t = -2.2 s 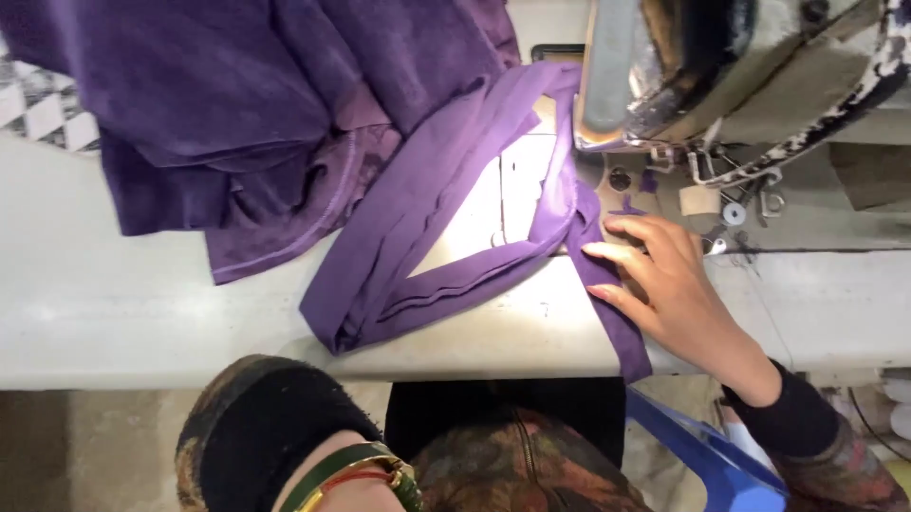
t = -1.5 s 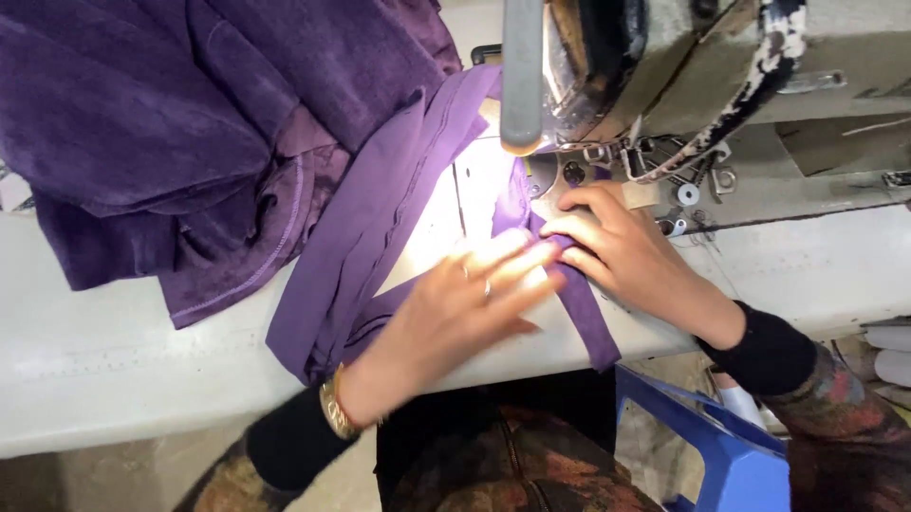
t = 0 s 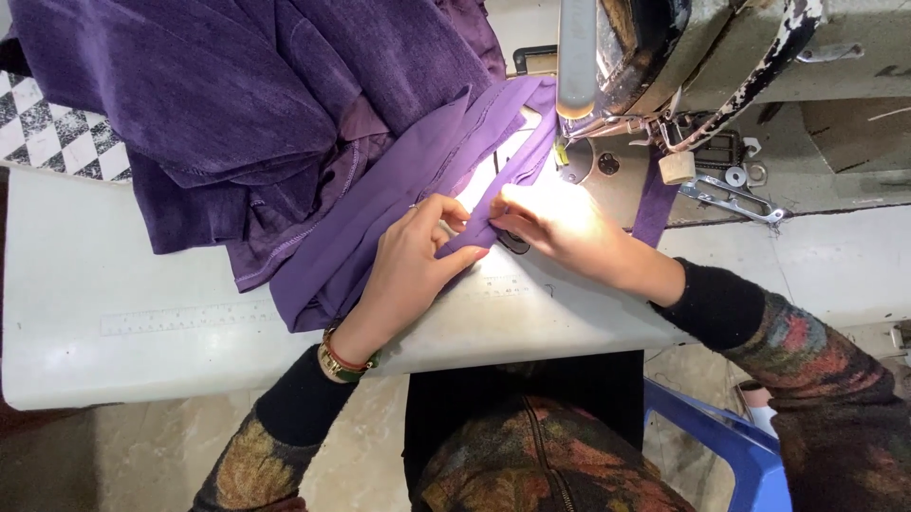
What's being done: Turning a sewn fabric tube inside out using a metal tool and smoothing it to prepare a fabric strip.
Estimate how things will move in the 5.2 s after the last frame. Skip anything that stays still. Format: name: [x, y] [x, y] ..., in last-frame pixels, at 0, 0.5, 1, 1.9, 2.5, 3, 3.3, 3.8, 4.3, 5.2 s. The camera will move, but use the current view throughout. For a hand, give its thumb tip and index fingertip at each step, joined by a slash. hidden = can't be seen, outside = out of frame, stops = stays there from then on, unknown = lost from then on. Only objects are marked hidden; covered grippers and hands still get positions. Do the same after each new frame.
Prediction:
long purple fabric tube: [363, 228] [368, 185] [406, 194] [512, 182] [512, 182] [512, 182] [421, 176] [380, 67] [399, 108] [426, 145]
green-handled screwdriver: hidden hidden hidden outside hidden hidden hidden [684, 381] [587, 368] [606, 385]
left hand: [481, 254]/[466, 223] [296, 299]/[279, 274] [152, 23]/outside [392, 263]/[441, 236] [416, 241]/[441, 228] [395, 71]/outside [354, 18]/outside [440, 183]/[428, 174] [491, 270]/[470, 268] [521, 268]/[525, 266]
right hand: [496, 223]/[491, 212] [545, 257]/[538, 248] [531, 297]/[535, 311] outside unknown

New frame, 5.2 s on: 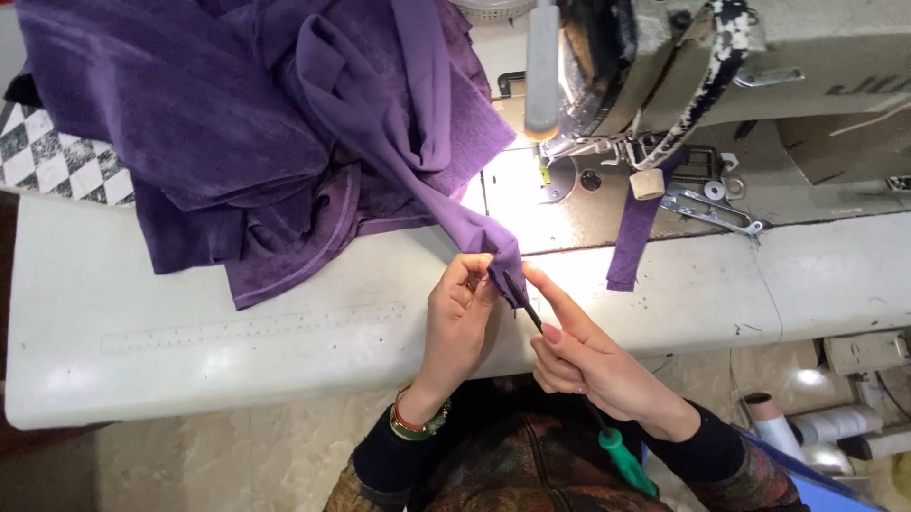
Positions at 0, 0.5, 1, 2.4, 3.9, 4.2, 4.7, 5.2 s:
long purple fabric tube: [406, 164] [406, 176] [405, 183] [397, 186] [390, 188] [382, 183] [378, 176] [367, 189]
green-handled screwdriver: [581, 391] [592, 388] [603, 407] [602, 397] [580, 399] [581, 397] [589, 396] [573, 389]
left hand: [493, 277]/[500, 276] [515, 289]/[525, 287] [516, 299]/[517, 291] [512, 297]/[499, 297] [492, 286]/[485, 279] [492, 295]/[477, 295] [486, 295]/[508, 293] [525, 279]/[527, 274]
right hand: [546, 329]/[521, 268] [557, 334]/[533, 279] [554, 341]/[521, 292] [550, 342]/[523, 297] [535, 337]/[512, 298] [536, 336]/[516, 282] [549, 330]/[526, 292] [548, 326]/[540, 312]

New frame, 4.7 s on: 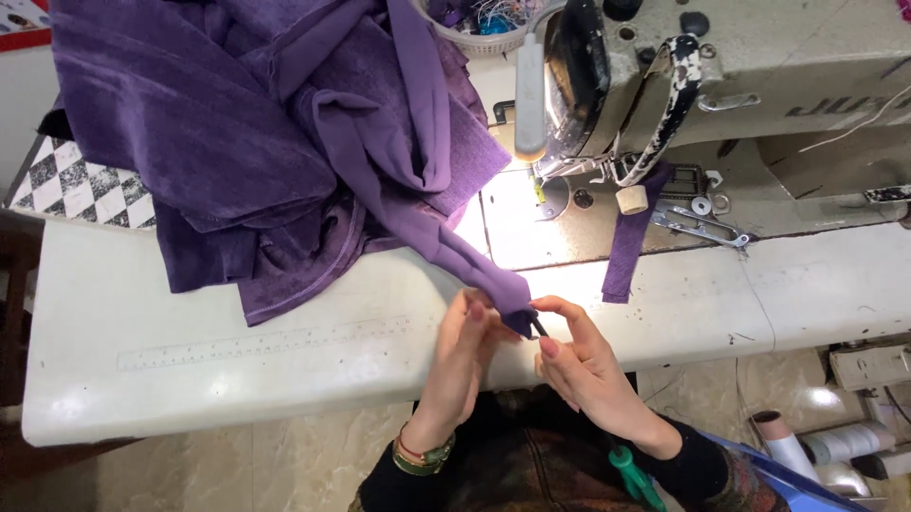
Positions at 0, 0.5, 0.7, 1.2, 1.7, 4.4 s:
long purple fabric tube: [384, 199] [373, 212] [370, 211] [372, 217] [377, 218] [379, 228]
green-handled screwdriver: [588, 405] [572, 399] [572, 397] [554, 386] [586, 384] [606, 414]
left hand: [487, 309]/[508, 307] [522, 293]/[525, 288] [543, 307]/[537, 302] [509, 278]/[496, 281] [534, 361]/[524, 352] outside
right hand: [548, 341]/[525, 306] [546, 337]/[538, 324] [544, 344]/[538, 286] [540, 317]/[529, 299] [568, 302]/[556, 258] [555, 335]/[526, 294]

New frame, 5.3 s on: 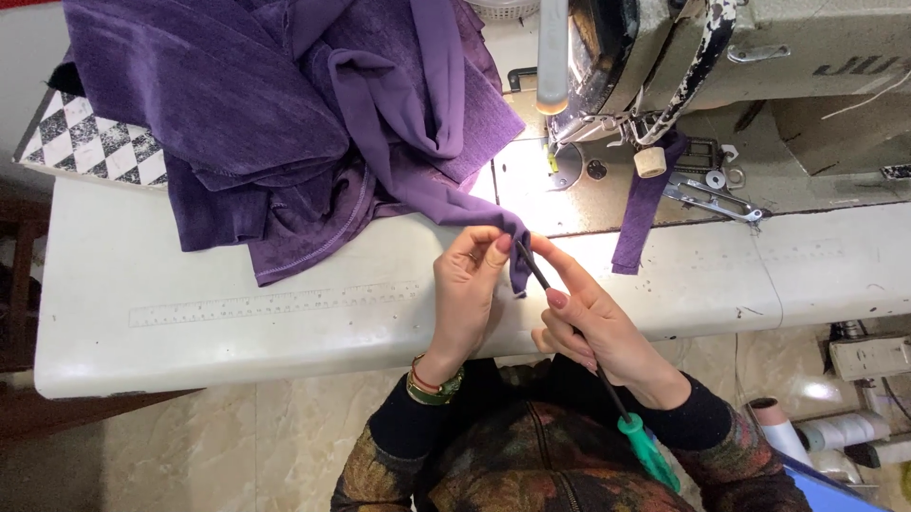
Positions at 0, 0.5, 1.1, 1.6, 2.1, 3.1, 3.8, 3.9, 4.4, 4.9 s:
long purple fabric tube: [406, 185] [406, 181] [409, 179] [413, 174] [417, 175] [420, 160] [420, 163] [419, 164] [429, 165] [432, 173]
green-handled screwdriver: [595, 367] [598, 362] [553, 353] [561, 355] [555, 355] [568, 350] [569, 350] [570, 352] stops
left hand: [508, 235]/[510, 236] [512, 242]/[511, 244] [514, 217]/[496, 223] [517, 223]/[503, 244] [535, 222]/[522, 226] [547, 229]/[539, 239] [567, 251]/[545, 252] [569, 252]/[548, 252] [560, 260]/[542, 264] [572, 285]/[551, 288]
right hand: [551, 294]/[530, 237] [557, 286]/[538, 238] [528, 273]/[521, 235] [541, 274]/[535, 233] [547, 265]/[546, 239] [562, 248]/[575, 241] [568, 246]/[569, 237] [571, 244]/[571, 242] [573, 266]/[568, 270] [578, 255]/[572, 255]

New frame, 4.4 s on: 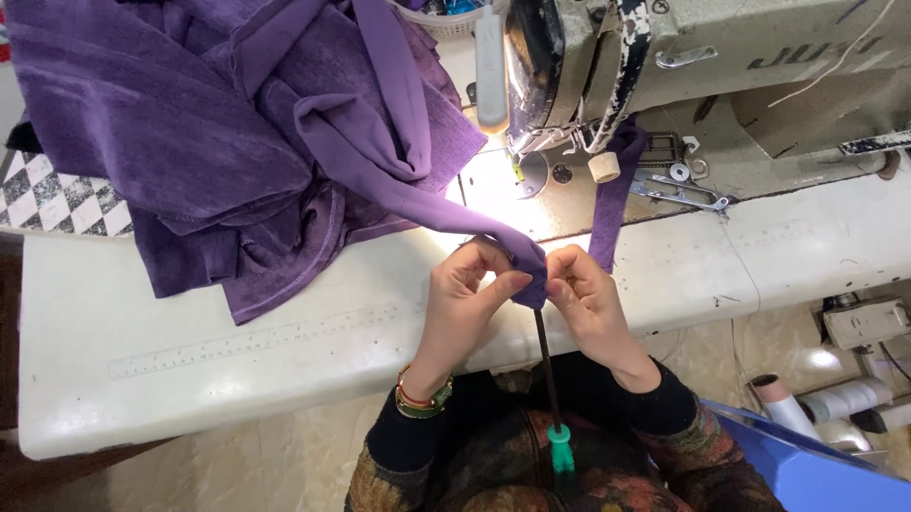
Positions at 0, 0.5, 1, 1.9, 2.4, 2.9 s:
long purple fabric tube: [391, 192] [395, 200] [398, 189] [405, 191] [369, 257] [361, 266]
green-handled screwdriver: [548, 370] [552, 370] [549, 371] [554, 375] [559, 380] [562, 383]
left hand: [530, 274]/[513, 279] [544, 298]/[524, 303] [530, 275]/[521, 281] [541, 325]/[534, 321] [553, 343]/[540, 343] [566, 344]/[557, 340]
right hand: [546, 277]/[543, 280] [550, 266]/[545, 265] [569, 289]/[548, 292] [561, 320]/[560, 319] [571, 296]/[570, 282] [576, 271]/[572, 270]

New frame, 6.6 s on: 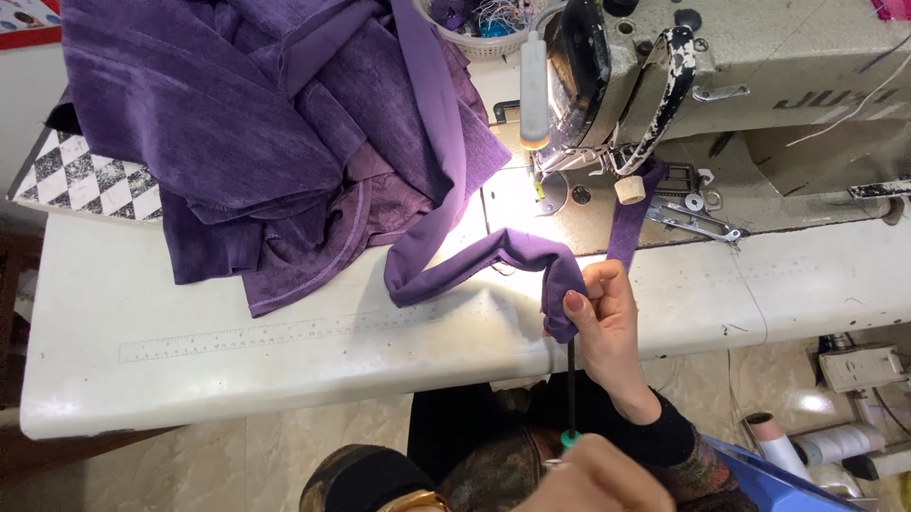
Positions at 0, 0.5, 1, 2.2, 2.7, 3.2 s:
green-handled screwdriver: [571, 381] [565, 393] [566, 389] [560, 395] [561, 403] [569, 395]
right hand: [566, 289]/[578, 291] [568, 290]/[567, 297] [580, 301]/[580, 305] [558, 304]/[562, 306] [571, 325]/[570, 333] [585, 315]/[590, 320]

